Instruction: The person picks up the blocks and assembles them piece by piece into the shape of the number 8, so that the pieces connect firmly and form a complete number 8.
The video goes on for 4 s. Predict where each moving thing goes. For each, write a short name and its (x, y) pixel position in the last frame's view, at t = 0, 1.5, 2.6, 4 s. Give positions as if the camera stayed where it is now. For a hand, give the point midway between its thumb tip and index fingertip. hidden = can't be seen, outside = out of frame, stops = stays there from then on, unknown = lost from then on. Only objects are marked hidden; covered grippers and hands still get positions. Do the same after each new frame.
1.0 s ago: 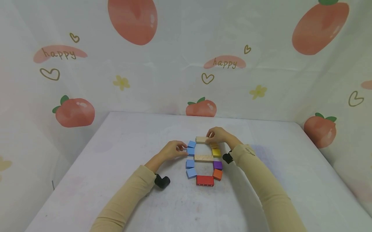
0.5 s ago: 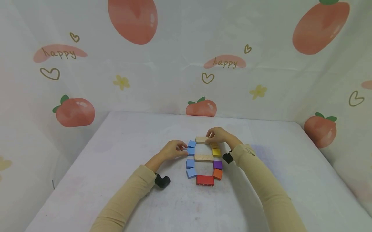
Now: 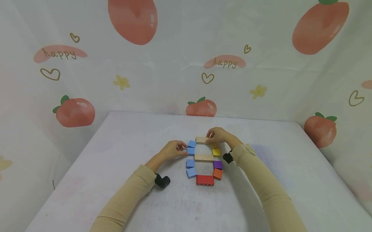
right hand: (205, 141) (213, 142) (215, 146) unknown

